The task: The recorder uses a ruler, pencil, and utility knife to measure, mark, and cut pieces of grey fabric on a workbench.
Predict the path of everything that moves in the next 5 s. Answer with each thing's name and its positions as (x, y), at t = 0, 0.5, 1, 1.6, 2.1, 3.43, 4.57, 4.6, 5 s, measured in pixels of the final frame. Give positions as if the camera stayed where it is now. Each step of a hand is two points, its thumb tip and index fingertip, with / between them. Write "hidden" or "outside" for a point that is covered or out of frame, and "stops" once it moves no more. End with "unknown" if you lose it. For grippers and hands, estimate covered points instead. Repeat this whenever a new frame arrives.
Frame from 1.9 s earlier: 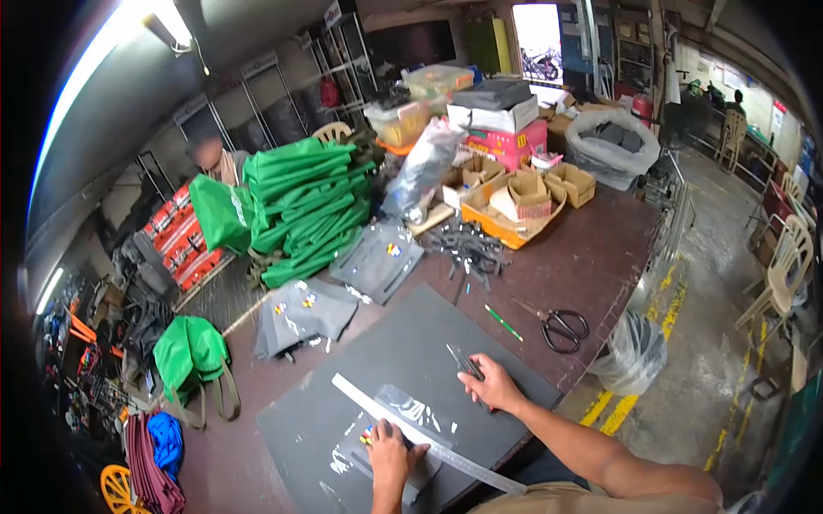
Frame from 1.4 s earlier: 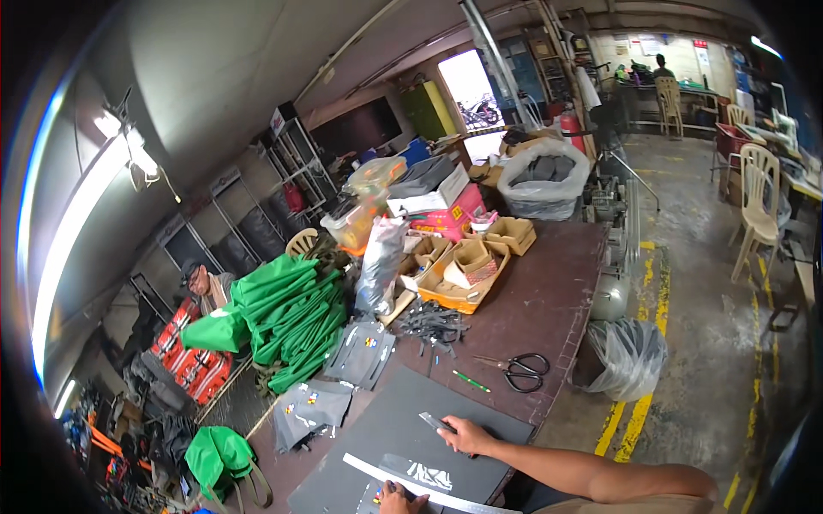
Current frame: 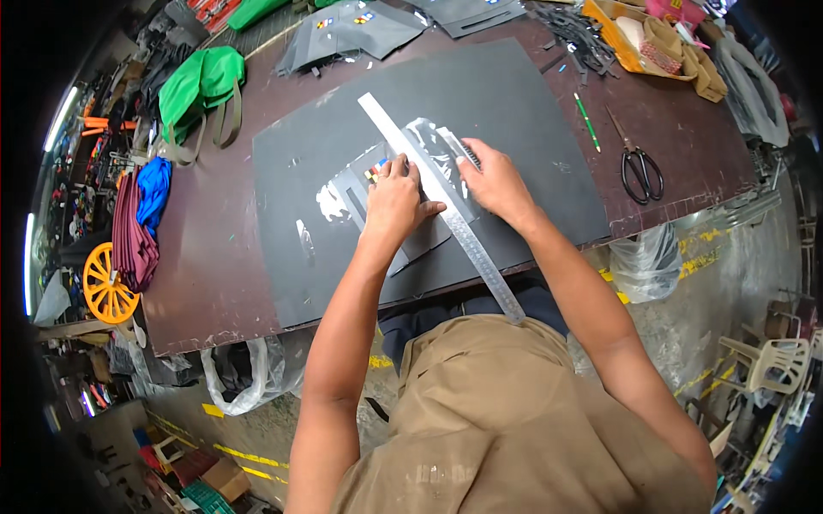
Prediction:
black and red utility knife: (468, 155) (412, 141) (411, 141) (412, 141) (412, 141) (394, 153) hidden hidden (407, 165)
left hand: (440, 210)/(409, 165) (418, 183)/(395, 148) (417, 180)/(394, 147) (418, 180)/(394, 147) (419, 180)/(394, 145) (411, 199)/(385, 163) (425, 203)/(400, 166) stops
right hand: (460, 157)/(463, 142) (414, 146)/(416, 132) (413, 146)/(415, 132) (414, 145)/(417, 132) (414, 145)/(417, 132) (395, 160)/(402, 154) (415, 170)/(417, 163) stops

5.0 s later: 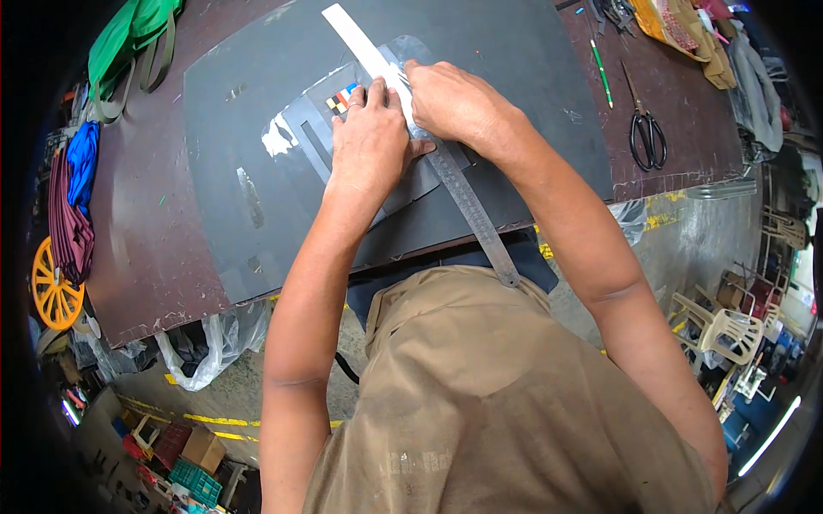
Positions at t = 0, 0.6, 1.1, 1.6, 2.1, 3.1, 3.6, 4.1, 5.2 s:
black and red utility knife: (408, 85) (423, 103) (439, 124) (450, 145) (464, 156) (470, 169) (471, 172) (485, 168) (544, 95)
left hand: (423, 148)/(393, 88) (417, 147)/(391, 90) (426, 148)/(389, 93) (426, 148)/(389, 93) (430, 148)/(392, 92) (430, 148)/(391, 92) (428, 147)/(390, 93) (433, 151)/(398, 96) (449, 136)/(415, 81)
right hand: (419, 98)/(414, 79) (422, 134)/(430, 93) (458, 140)/(452, 118) (468, 159)/(462, 129) (479, 171)/(474, 144) (489, 185)/(484, 153) (489, 187)/(482, 156) (503, 185)/(496, 155) (537, 73)/(534, 62)

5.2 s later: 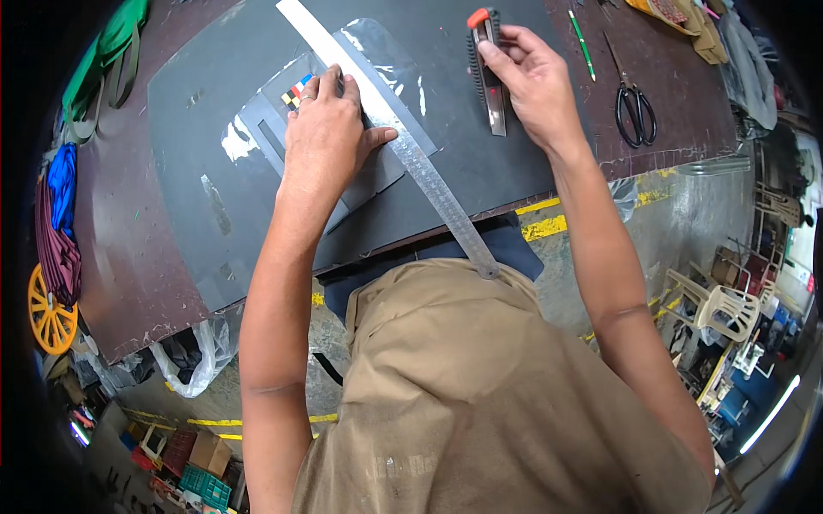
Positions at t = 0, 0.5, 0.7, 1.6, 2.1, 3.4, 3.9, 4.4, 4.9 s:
steel ruler: (390, 125) (390, 125) (390, 125) (390, 125) (390, 125) (390, 125) (390, 125) (390, 125) (420, 69)
black and red utility knife: (489, 72) (409, 65) (405, 63) (405, 64) (380, 46) outside (496, 43) (508, 54) (508, 54)
right hand: (477, 47)/(474, 35) outside/(377, 22) (409, 2)/(375, 26) (404, 9)/(373, 29) (346, 33)/(347, 52) unknown

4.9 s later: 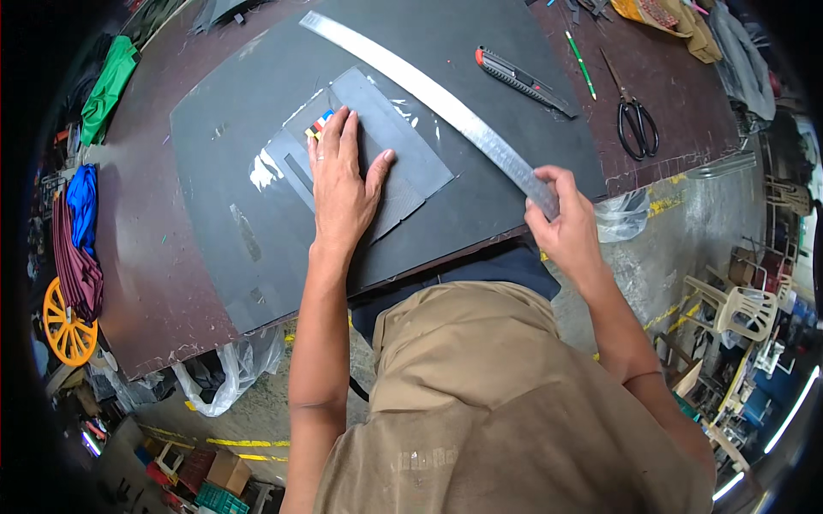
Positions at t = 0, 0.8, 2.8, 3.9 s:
green pencil: (581, 66) (579, 59) (448, 160) (465, 92)
left hand: (392, 154)/(351, 115) (364, 169)/(332, 128) (357, 146)/(334, 114) (361, 170)/(332, 131)
right hand: (529, 203)/(537, 174) (582, 75)/(598, 81) (392, 159)/(401, 158) (404, 107)/(409, 109)

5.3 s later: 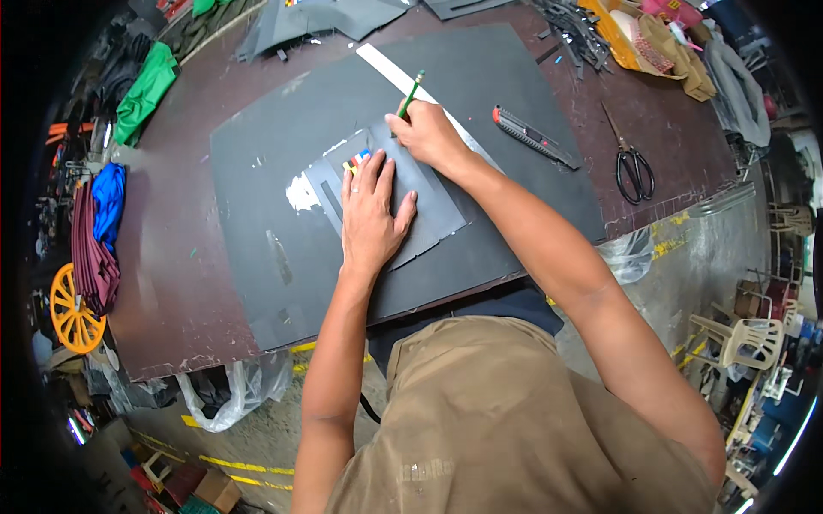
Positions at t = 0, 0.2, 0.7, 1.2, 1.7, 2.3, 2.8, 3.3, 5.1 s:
steel ruler: (465, 137) (465, 137) (465, 137) (487, 154) (475, 144) (435, 182) (444, 176) (444, 172) (441, 167)
green pencil: (408, 102) (490, 64) (588, 122) stops
grey fabric piece with colorful logo and clear film: (385, 194) (385, 194) (385, 194) (388, 196) (390, 192) (397, 178) stops
left hand: (409, 197)/(387, 163) (408, 216)/(385, 181) (435, 218)/(410, 182) (426, 205)/(401, 167) (419, 202)/(390, 166) (429, 168)/(409, 142) (448, 159)/(428, 131) (453, 158)/(431, 128) unknown
right hand: (384, 117)/(398, 126) (462, 87)/(469, 102) (595, 151)/(610, 163) (552, 248)/(572, 233) (538, 245)/(543, 215) (504, 273)/(511, 239) (521, 264)/(528, 230) (526, 259)/(532, 229) (521, 254)/(528, 224)

